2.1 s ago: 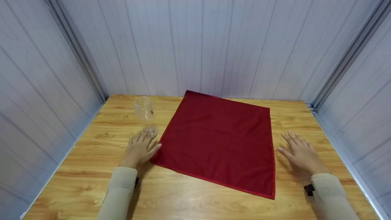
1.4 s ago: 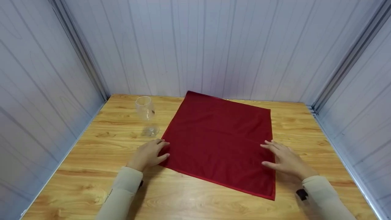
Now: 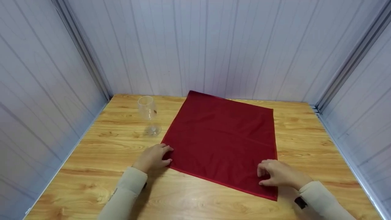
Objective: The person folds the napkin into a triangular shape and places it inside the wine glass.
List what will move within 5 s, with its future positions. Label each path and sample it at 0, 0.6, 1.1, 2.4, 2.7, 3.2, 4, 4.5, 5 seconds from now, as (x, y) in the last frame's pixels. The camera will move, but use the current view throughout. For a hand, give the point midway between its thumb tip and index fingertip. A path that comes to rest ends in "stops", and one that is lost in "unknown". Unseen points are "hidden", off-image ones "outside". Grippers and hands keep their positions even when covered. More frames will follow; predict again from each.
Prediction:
right hand: (258, 179) (261, 189) (264, 182) (242, 149) (237, 141) (228, 134) (227, 133) (228, 135) (231, 136)

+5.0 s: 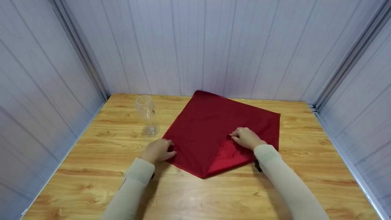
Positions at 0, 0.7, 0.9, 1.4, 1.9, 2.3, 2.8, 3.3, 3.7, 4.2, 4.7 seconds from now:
left hand: (172, 149) (177, 143) stops
right hand: (229, 136) (233, 139) (234, 140) (234, 143) (235, 146) (233, 145) (232, 128) (232, 128) (233, 132) stops

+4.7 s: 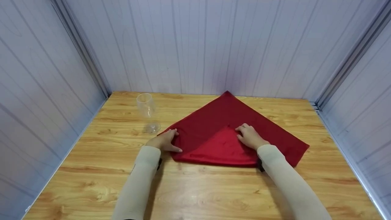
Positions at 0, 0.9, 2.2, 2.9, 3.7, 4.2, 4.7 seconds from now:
red cloth napkin: (229, 135) (230, 139) (230, 144) (230, 143) (230, 141) (231, 142) (231, 144)
left hand: (179, 140) (177, 144) (176, 150) (175, 150) (173, 148) (173, 148) (172, 153)
right hand: (235, 132) (236, 137) (238, 144) (238, 132) (238, 124) (238, 127) (239, 130)

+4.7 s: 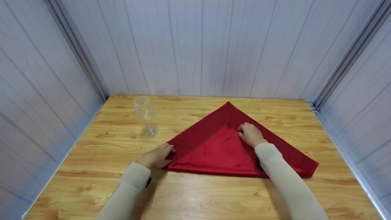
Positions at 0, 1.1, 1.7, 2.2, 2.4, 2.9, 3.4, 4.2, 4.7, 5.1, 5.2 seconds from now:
left hand: (170, 155) (168, 157) (169, 154) (168, 156) (167, 157) (164, 154) (165, 147) stops
right hand: (237, 131) (239, 130) (242, 120) (246, 128) (247, 131) (249, 128) (250, 120) (254, 129) (260, 133) stops

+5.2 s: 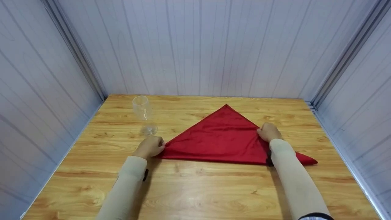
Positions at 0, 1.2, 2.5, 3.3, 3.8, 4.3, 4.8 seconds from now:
left hand: (161, 146) (161, 145) (194, 149) (218, 160) (218, 159) (217, 159) (215, 156)
right hand: (260, 131) (261, 130) (251, 126) (245, 126) stops

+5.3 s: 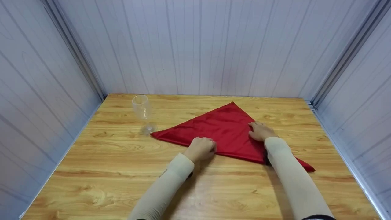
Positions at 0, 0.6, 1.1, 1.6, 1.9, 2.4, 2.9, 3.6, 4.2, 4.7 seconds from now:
left hand: (212, 151) (206, 144) (203, 138) (208, 140) (214, 144) (212, 142) (207, 138) (204, 134) (200, 132) (205, 136)
right hand: (247, 126) (248, 126) (248, 127) (250, 127) (252, 126) (252, 128) (251, 130) (250, 129) (251, 133) (251, 133)

